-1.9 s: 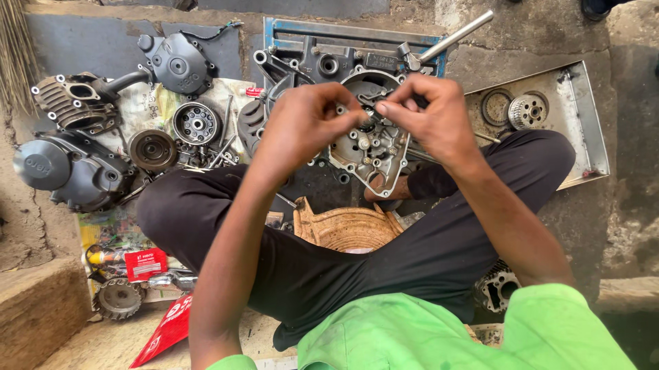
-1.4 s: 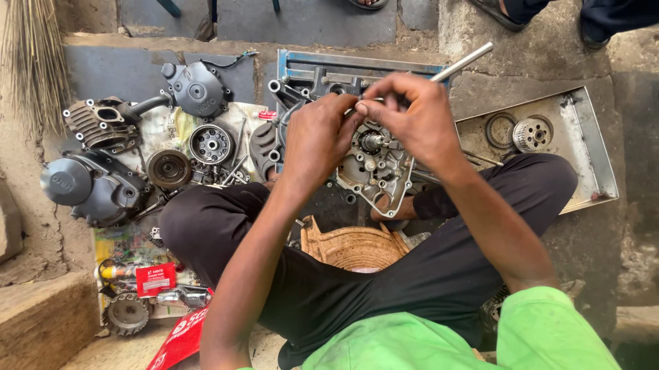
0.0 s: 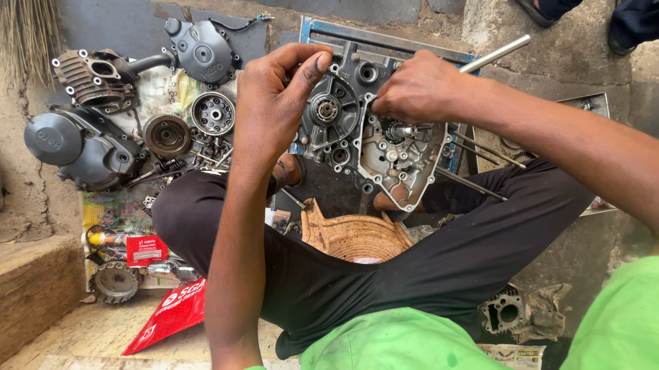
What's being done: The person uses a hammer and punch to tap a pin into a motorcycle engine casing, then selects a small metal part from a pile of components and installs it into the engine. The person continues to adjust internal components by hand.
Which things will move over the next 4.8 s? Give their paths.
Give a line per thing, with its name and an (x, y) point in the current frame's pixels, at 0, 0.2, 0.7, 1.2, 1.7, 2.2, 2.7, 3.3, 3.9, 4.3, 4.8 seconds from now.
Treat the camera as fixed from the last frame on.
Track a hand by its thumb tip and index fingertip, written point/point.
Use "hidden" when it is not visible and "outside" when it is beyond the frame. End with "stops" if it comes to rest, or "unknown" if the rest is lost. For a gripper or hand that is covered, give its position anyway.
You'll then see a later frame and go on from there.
left hand: (328, 56)/(327, 54) (334, 56)/(331, 52) (335, 54)/(333, 60) (342, 51)/(339, 62) (358, 63)/(347, 65) (362, 69)/(351, 69) (363, 77)/(369, 89) (405, 85)/(401, 100) (396, 87)/(395, 100) (393, 88)/(391, 97) (392, 85)/(389, 94)
right hand: (390, 107)/(393, 107) (389, 111)/(392, 105) (386, 111)/(383, 110) (415, 104)/(378, 117) (396, 108)/(385, 110) (389, 114)/(386, 113) (440, 110)/(425, 106) (432, 112)/(432, 111) (413, 121)/(421, 126) (422, 122)/(418, 124) (429, 128)/(418, 122)

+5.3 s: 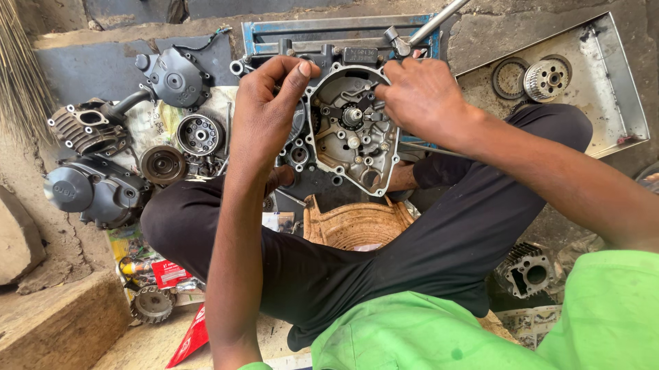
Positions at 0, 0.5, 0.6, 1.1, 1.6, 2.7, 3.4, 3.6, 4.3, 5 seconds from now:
left hand: (308, 66)/(316, 72) (309, 63)/(318, 71) (310, 63)/(320, 71) (309, 63)/(321, 70) (308, 66)/(319, 70) (364, 120)/(362, 104) (340, 126)/(334, 127) (341, 127)/(335, 130) (349, 148)/(347, 141) (350, 144)/(354, 131)
right hand: (388, 102)/(384, 94) (389, 120)/(369, 115) (383, 126)/(372, 119) (373, 128)/(377, 130) (377, 144)/(374, 140) (377, 144)/(369, 133) (373, 146)/(367, 133) (373, 143)/(370, 135) (379, 138)/(366, 125) (382, 151)/(376, 138)

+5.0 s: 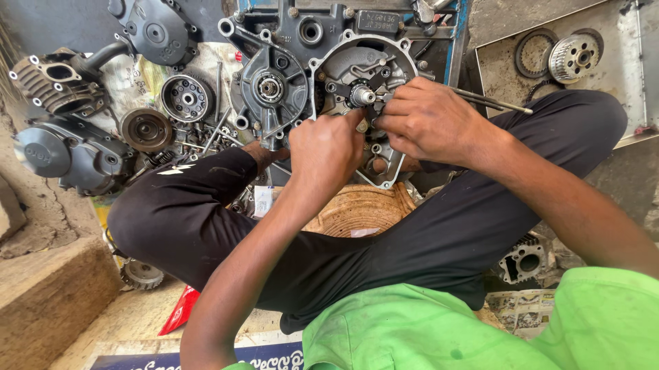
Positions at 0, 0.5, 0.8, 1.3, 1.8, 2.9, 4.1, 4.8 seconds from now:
left hand: (355, 130)/(360, 114) (361, 110)/(354, 89) (382, 103)/(376, 86) (381, 103)/(372, 89) (380, 100)/(369, 89) (386, 77)/(356, 104) (206, 20)/(234, 62) (324, 77)/(313, 102)
right hand: (390, 140)/(384, 124) (390, 126)/(385, 122) (390, 130)/(383, 126) (390, 133)/(386, 125) (384, 116)/(386, 100) (382, 137)/(383, 127) (377, 128)/(386, 114) (374, 126)/(378, 133)

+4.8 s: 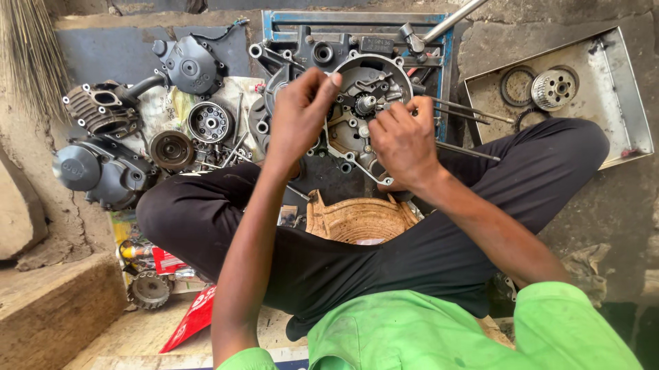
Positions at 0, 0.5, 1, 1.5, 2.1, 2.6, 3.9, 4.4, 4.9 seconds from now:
grey engine crankcase: (332, 107) (332, 107) (332, 107) (332, 106) (319, 127) (310, 123) (329, 76) (353, 89) (346, 90)
left hand: (334, 77)/(324, 102) (351, 81)/(362, 114) (218, 44)/(251, 70) (256, 48)/(268, 48) (210, 69)/(235, 71) (205, 72)/(209, 71) (222, 17)/(249, 24) (248, 35)/(271, 46) (255, 40)/(280, 48)
right hand: (378, 128)/(382, 133) (377, 129)/(381, 120) (426, 133)/(431, 81) (439, 128)/(431, 89) (440, 134)/(424, 88) (432, 133)/(412, 83) (454, 94)/(434, 39) (465, 110)/(450, 56) (454, 107)/(434, 58)

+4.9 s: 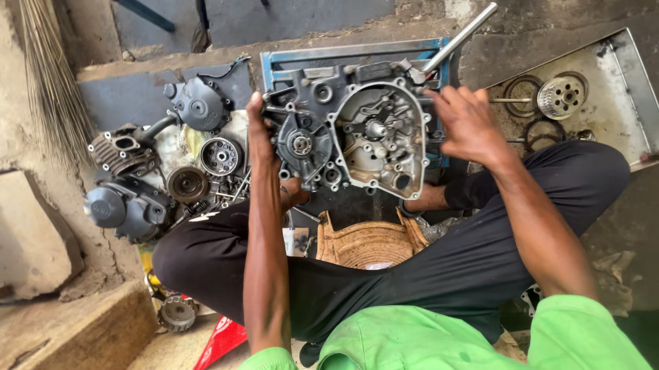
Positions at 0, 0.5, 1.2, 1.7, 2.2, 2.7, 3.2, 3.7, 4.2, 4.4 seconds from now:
left hand: (256, 97)/(281, 98) (250, 90)/(266, 93) (297, 73)/(301, 88) (347, 120)/(327, 88) (331, 99)/(332, 75) (334, 106)/(329, 75) (332, 108)/(330, 74) (329, 96)/(328, 71) (324, 96)/(323, 76) (328, 106)/(320, 80)
right hand: (455, 139)/(431, 94) (451, 141)/(429, 87) (378, 87)/(380, 123) (381, 86)/(382, 125) (365, 91)/(378, 129) (368, 148)/(364, 134) (383, 141)/(360, 133) (364, 132)/(359, 127) (360, 119)/(352, 117) (346, 123)/(349, 121)

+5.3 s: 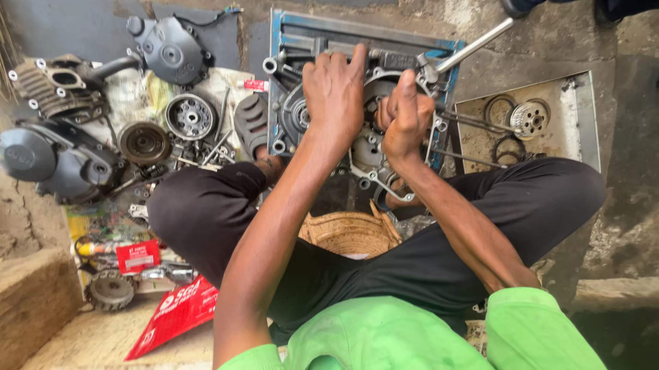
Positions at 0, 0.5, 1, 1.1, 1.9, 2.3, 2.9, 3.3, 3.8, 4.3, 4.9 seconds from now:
grey engine crankcase: (353, 121) (353, 121) (353, 121) (353, 121) (353, 121) (353, 121) (349, 126) (344, 125) (328, 156) stops
left hand: (351, 78)/(355, 54) (351, 74)/(355, 54) (346, 82)/(351, 59) (346, 82)/(350, 60) (384, 114)/(371, 101) (307, 59)/(285, 65) (265, 54)/(276, 70) (254, 52)/(270, 59) (221, 81)/(208, 68) (222, 80)/(224, 65) (223, 80)/(213, 68)
right hand: (415, 78)/(404, 122) (410, 78)/(402, 120) (367, 127)/(370, 115) (368, 123)/(370, 114) (525, 84)/(503, 80) (430, 164)/(446, 108) (448, 149)/(441, 113) (450, 146)/(434, 106) (436, 181)/(438, 128) (450, 169)/(444, 126) (451, 169)/(439, 126)

